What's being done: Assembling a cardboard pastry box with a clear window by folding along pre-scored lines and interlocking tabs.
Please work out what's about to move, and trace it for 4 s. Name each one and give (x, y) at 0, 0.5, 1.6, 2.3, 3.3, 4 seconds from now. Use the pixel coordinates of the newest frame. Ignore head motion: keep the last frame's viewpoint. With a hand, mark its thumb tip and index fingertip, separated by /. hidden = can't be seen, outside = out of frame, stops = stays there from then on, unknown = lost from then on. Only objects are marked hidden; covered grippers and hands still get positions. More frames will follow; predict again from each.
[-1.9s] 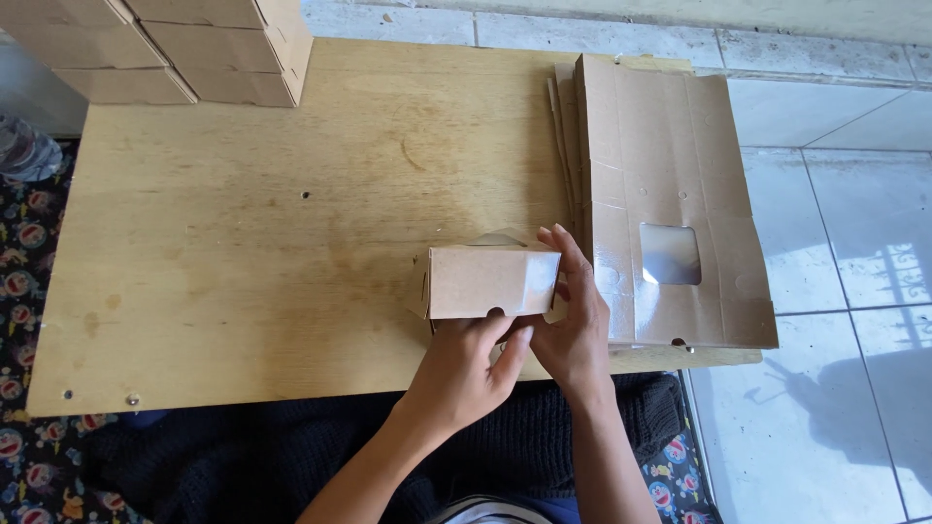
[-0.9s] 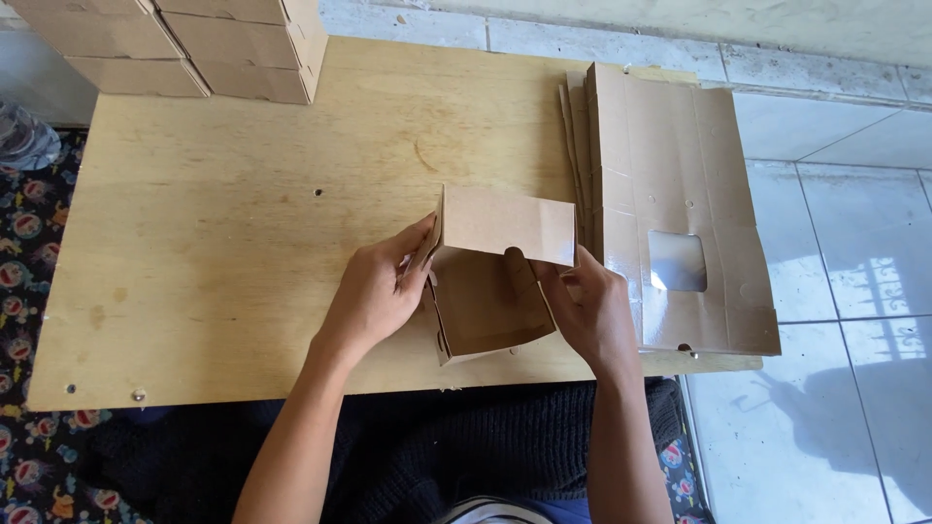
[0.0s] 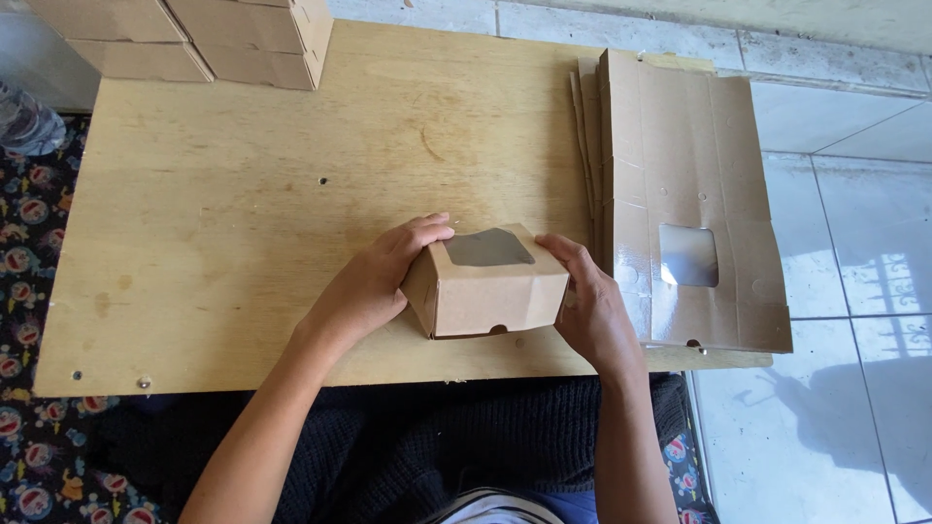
brown cardboard pastry box with window: (486, 279) (487, 290) (480, 282) (508, 282) stops
left hand: (411, 273)/(452, 234) (385, 282)/(445, 252) (459, 273)/(416, 203) (474, 281)/(461, 255) (459, 269)/(467, 265) (461, 238)/(473, 239)
right hand: (541, 288)/(541, 234) (545, 297)/(534, 259) (503, 321)/(539, 269) (550, 279)/(564, 245) (565, 268)/(567, 264) (552, 240)/(543, 236)

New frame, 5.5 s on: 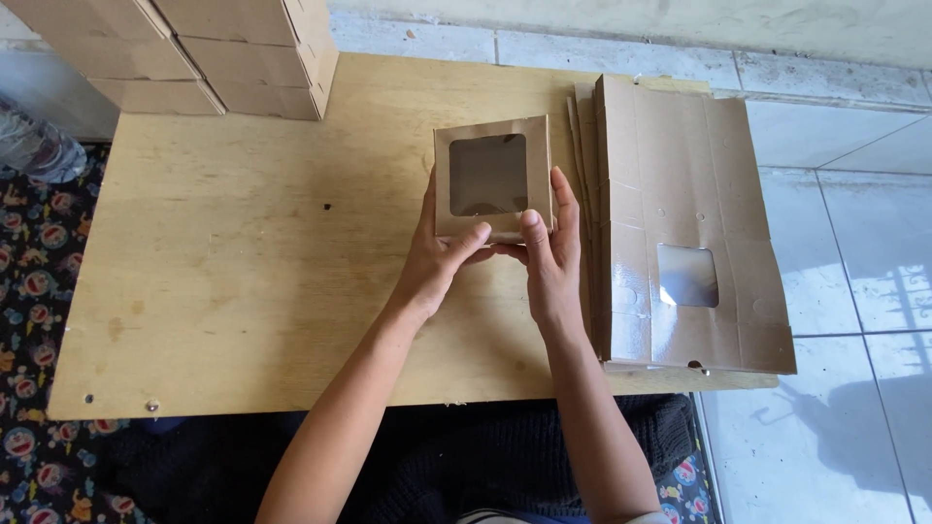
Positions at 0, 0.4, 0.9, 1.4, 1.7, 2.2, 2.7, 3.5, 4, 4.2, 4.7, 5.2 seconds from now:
brown cardboard pastry box with window: (492, 179) (491, 185) (497, 182) (496, 185) (499, 187) (446, 222) (480, 242) (497, 227) (337, 209) (255, 189) (136, 159) (138, 141)
left hand: (494, 227)/(436, 159) (461, 207)/(434, 155) (474, 218)/(440, 158) (457, 211)/(440, 159) (449, 208)/(440, 159) (395, 183)/(397, 164) (436, 198)/(441, 171) (458, 218)/(450, 167) (289, 195)/(270, 161) (199, 194)/(185, 163) (59, 180)/(48, 142) (57, 145)/(53, 117)
right hand: (534, 210)/(560, 168) (520, 215)/(545, 175) (532, 214)/(547, 180) (532, 213)/(538, 180) (531, 215)/(541, 180) (483, 243)/(504, 190) (500, 225)/(528, 195) (552, 224)/(507, 259) (326, 279)/(383, 192) (270, 252)/(316, 180) (200, 209)/(226, 159) (205, 189)/(220, 149)

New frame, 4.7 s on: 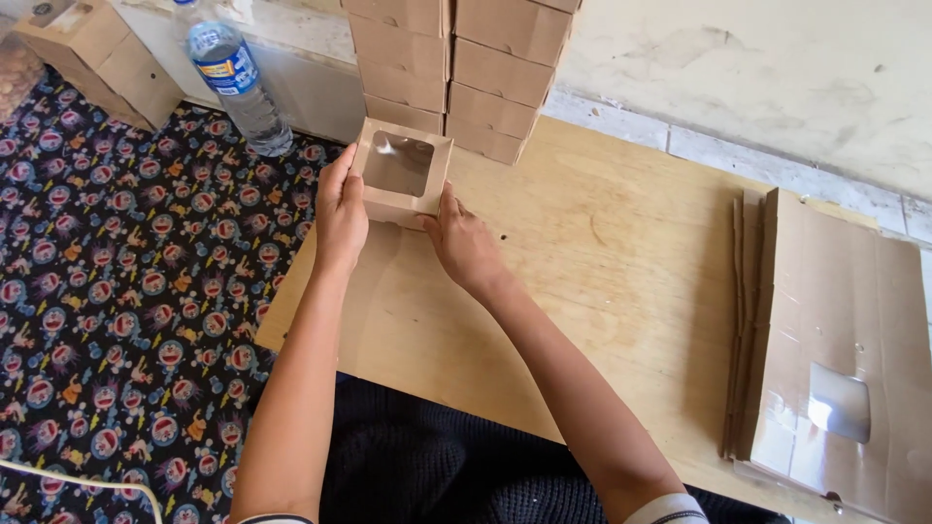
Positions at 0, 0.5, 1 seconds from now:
brown cardboard pastry box with window: (399, 172) (395, 158) (398, 152)
left hand: (353, 174)/(353, 146) (351, 148)/(353, 128) (347, 137)/(352, 121)
right hand: (423, 221)/(449, 187) (422, 205)/(441, 178) (424, 199)/(435, 172)

